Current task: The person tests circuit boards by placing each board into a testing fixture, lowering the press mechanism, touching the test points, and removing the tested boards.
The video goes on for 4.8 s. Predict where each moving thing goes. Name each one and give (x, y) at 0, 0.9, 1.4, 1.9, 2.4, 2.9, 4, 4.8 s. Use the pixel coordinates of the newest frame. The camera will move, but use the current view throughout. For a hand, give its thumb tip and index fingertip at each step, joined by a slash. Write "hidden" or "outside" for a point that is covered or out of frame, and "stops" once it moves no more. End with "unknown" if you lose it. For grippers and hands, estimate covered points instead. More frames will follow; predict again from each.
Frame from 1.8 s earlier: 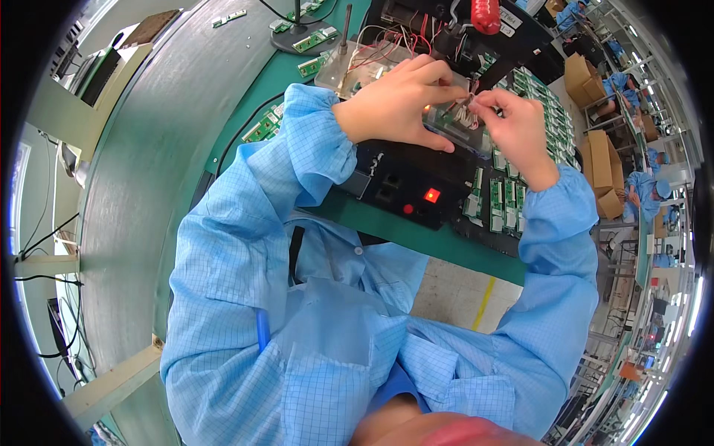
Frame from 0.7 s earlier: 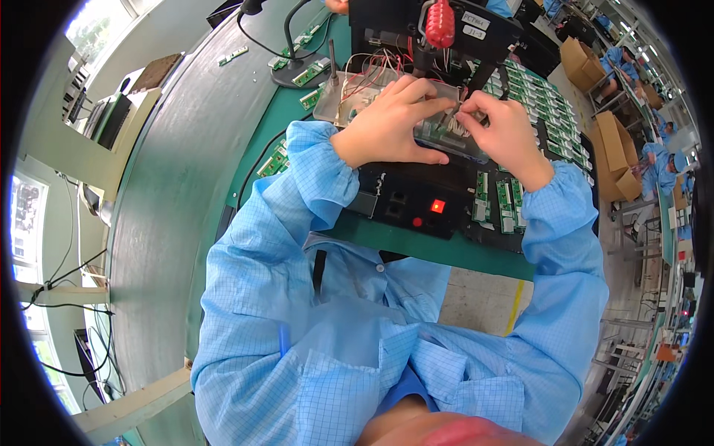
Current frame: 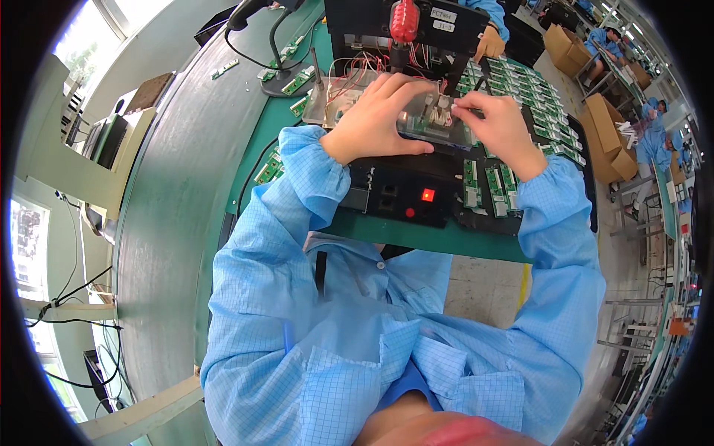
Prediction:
right hand: (455, 112)/(457, 103) (444, 106)/(445, 97) (441, 104)/(443, 100) (440, 105)/(445, 102) (438, 105)/(444, 101) (437, 107)/(443, 102) (436, 137)/(465, 96) (440, 141)/(462, 102)

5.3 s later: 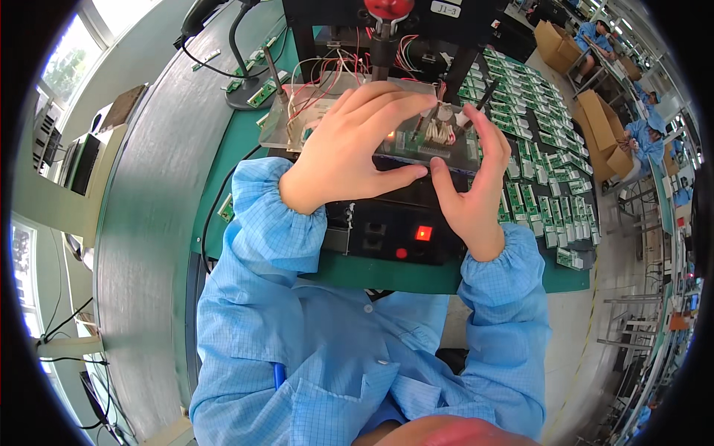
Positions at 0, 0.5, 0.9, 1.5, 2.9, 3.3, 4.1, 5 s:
left hand: (414, 166)/(431, 102) (417, 168)/(434, 103) (415, 167)/(435, 104) (417, 167)/(436, 101) (420, 167)/(441, 84) (419, 166)/(437, 87) (416, 162)/(435, 89) (413, 156)/(422, 73)

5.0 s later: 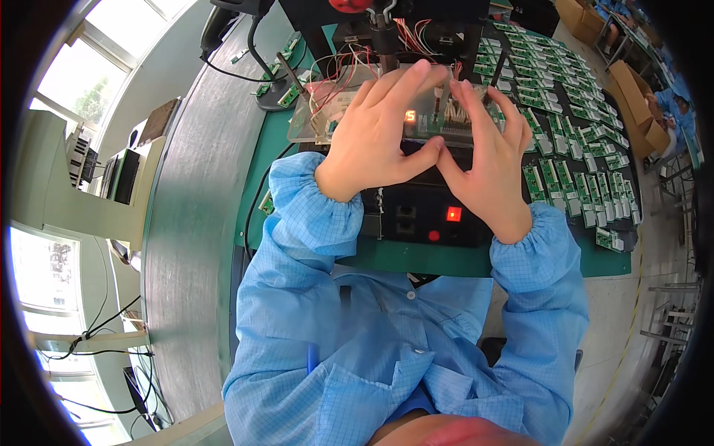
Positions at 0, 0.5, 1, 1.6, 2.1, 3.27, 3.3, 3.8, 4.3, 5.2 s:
red-handled press lever: (350, 4) (350, 4) (350, 4) (350, 4) (350, 4) (350, 4) (350, 4) (350, 4) outside outside
left hand: (435, 138)/(425, 55) (435, 139)/(427, 57) (435, 141)/(414, 52) (434, 146)/(430, 62) (436, 146)/(432, 61) (431, 128)/(437, 73) (430, 124)/(438, 76) (423, 91)/(417, 75) outside (394, 45)/(375, 5)
right hand: (444, 143)/(460, 87) (446, 143)/(460, 87) (446, 143)/(460, 86) (447, 145)/(458, 87) (445, 144)/(459, 87) (459, 133)/(470, 79) (464, 128)/(473, 79) (469, 96)/(467, 74) (479, 103)/(474, 92) (474, 100)/(470, 82)

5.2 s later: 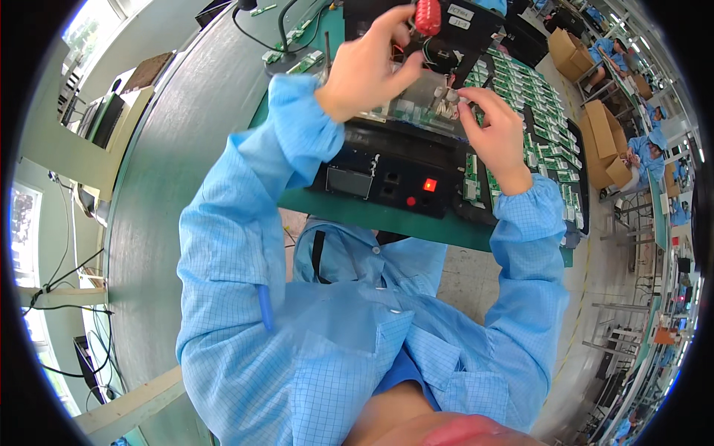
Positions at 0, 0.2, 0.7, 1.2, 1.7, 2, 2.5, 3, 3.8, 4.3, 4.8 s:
left hand: (422, 53)/(419, 23) (411, 83)/(426, 71) (416, 92)/(438, 90) (421, 88)/(435, 88) (416, 90)/(439, 95) (414, 90)/(435, 95) (425, 97)/(437, 95) (419, 92)/(435, 94) (424, 81)/(445, 83) (425, 84)/(440, 87) (418, 94)/(436, 94)

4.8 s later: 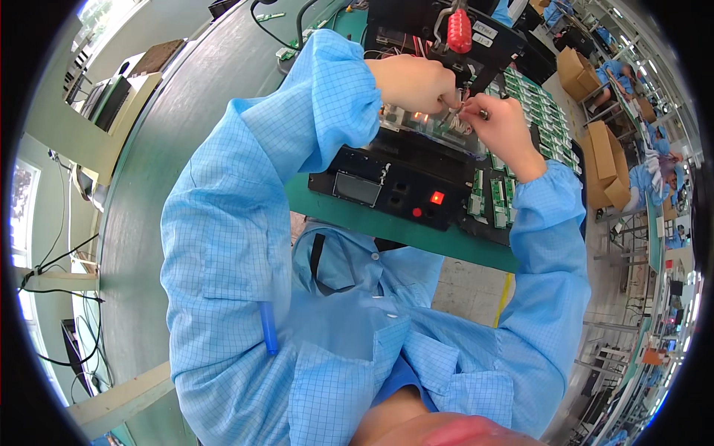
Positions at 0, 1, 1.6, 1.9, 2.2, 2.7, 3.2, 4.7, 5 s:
left hand: (434, 106)/(451, 108) (431, 106)/(451, 108) (431, 106)/(452, 111) (450, 123)/(462, 113) (468, 162)/(477, 135) (469, 165)/(487, 136) (464, 167)/(487, 137) (484, 189)/(481, 147) (466, 211)/(467, 193)
right hand: (466, 113)/(469, 110) (465, 114)/(468, 111) (466, 113)/(469, 110) (477, 106)/(476, 101) (461, 102)/(461, 93) (459, 109)/(456, 102) (457, 111)/(455, 103) (454, 109)/(453, 98) (468, 52)/(476, 19)

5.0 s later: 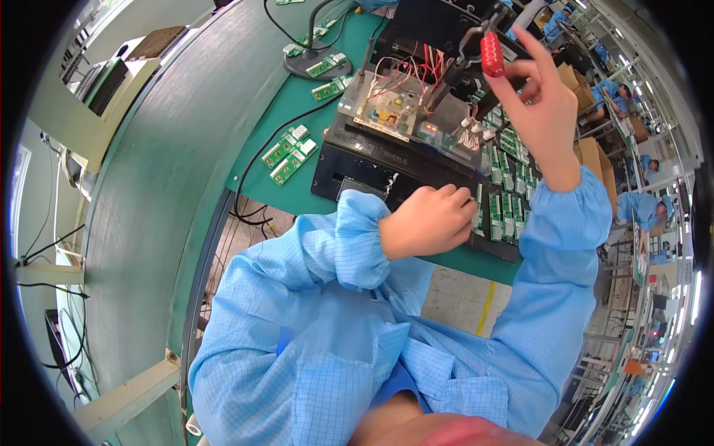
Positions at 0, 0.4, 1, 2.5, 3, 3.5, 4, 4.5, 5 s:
red-handled press lever: (492, 54) (512, 14) hidden hidden outside stops
green circuit board with display: (443, 137) (443, 137) (457, 150) (310, 13) (358, 6) (339, 12) (361, 3) (354, 4) (355, 8)
left hand: (466, 225)/(468, 207) (442, 205)/(441, 194) (442, 146)/(438, 131) (303, 7)/(308, 8) (347, 2)/(357, 2) (337, 4)/(343, 4) outside outside (354, 3)/(360, 1)
right hand: (489, 73)/(500, 43) outside/(515, 7) (528, 41)/(524, 49) (452, 235)/(450, 239) (455, 234)/(453, 239) (491, 221)/(488, 210) (486, 224)/(469, 213) (483, 226)/(468, 220) (486, 216)/(478, 211)

